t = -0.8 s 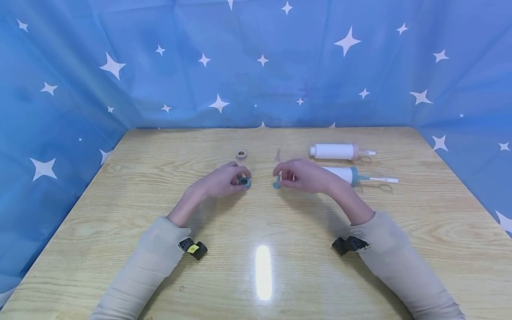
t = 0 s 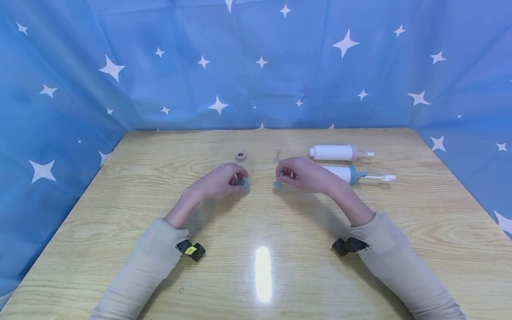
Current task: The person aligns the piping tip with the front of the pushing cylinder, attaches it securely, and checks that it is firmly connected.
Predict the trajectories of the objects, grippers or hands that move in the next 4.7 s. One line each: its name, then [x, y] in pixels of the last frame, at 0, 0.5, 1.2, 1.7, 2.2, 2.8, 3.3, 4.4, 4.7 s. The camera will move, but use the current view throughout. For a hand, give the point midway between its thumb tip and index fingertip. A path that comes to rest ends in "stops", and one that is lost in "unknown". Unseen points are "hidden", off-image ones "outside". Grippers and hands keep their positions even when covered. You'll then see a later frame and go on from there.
blue coupler ring: [245, 184] [252, 179] [260, 167] [265, 167] [267, 168] [267, 166] [269, 166] [272, 173] [271, 171]
blue piping tip: [278, 182] [281, 175] [283, 165] [281, 168] [278, 168] [271, 166] [262, 166] [259, 173] [259, 176]
left hand: [253, 184] [260, 181] [268, 170] [272, 170] [274, 171] [274, 169] [275, 170] [280, 176] [279, 174]
right hand: [285, 180] [287, 175] [288, 171] [286, 172] stops

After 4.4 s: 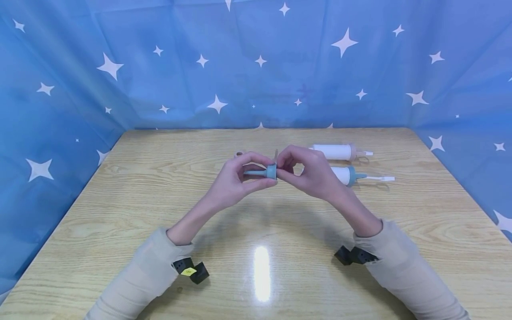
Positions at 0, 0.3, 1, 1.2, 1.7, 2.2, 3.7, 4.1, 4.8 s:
white piping cylinder with blue cap: [339, 174] [339, 174] [339, 174] [339, 174] [325, 175] [326, 175] [314, 166] [308, 171] [305, 174]
right hand: [283, 169] [282, 170] [299, 165] [307, 166] [323, 172] [332, 175] [320, 169] [314, 175] [311, 178]

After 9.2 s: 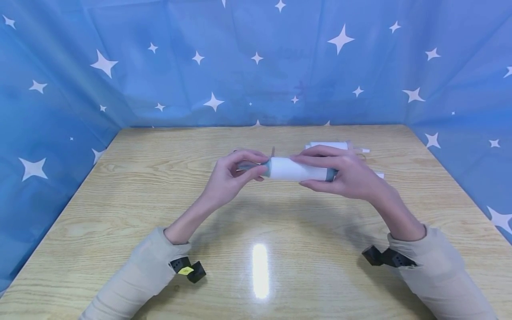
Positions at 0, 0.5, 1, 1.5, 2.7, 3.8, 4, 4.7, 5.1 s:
blue coupler ring: [266, 168] [266, 166] [267, 167] [266, 166] [265, 170] [256, 182] [256, 186] stops
blue piping tip: [249, 167] [252, 167] [250, 165] [252, 167] [251, 170] [247, 183] [246, 186] stops
white piping cylinder with blue cap: [299, 170] [300, 169] [299, 169] [299, 169] [296, 173] [283, 183] [281, 187] [279, 192] [278, 191]
left hand: [271, 167] [273, 167] [272, 164] [273, 165] [273, 174] [264, 185] [263, 189] [261, 194] [260, 189]
right hand: [305, 172] [306, 172] [305, 173] [305, 174] [303, 177] [306, 187] [307, 189] [303, 196] [303, 188]

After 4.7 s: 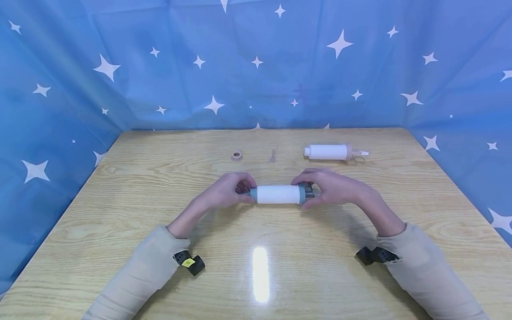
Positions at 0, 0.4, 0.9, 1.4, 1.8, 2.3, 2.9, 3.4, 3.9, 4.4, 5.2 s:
pink coupler ring: [237, 156] [237, 156] [237, 156] [237, 156] [237, 156] [236, 159] [239, 158] [253, 151] [256, 152] [261, 152] [263, 151]
left hand: [261, 196] [260, 191] [254, 183] [241, 161] [243, 151] [246, 160] [248, 156] [261, 151] [264, 153] [267, 154] [269, 154]
right hand: [303, 198] [302, 190] [304, 178] [296, 157] [283, 151] [280, 153] stops

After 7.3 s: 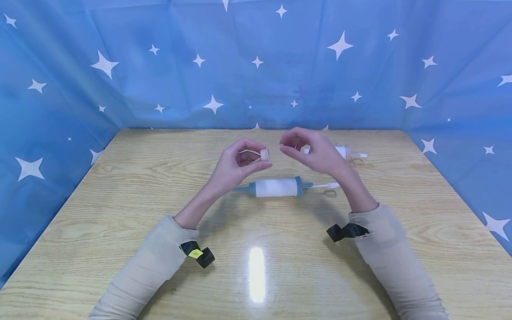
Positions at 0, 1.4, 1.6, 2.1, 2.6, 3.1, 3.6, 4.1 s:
white piping cylinder with pink cap: [338, 152] [328, 156] [323, 149] [306, 142] [294, 149] [291, 153] stops
right hand: [288, 147] [334, 156] [329, 151] [314, 146] [305, 152] [300, 156] stops

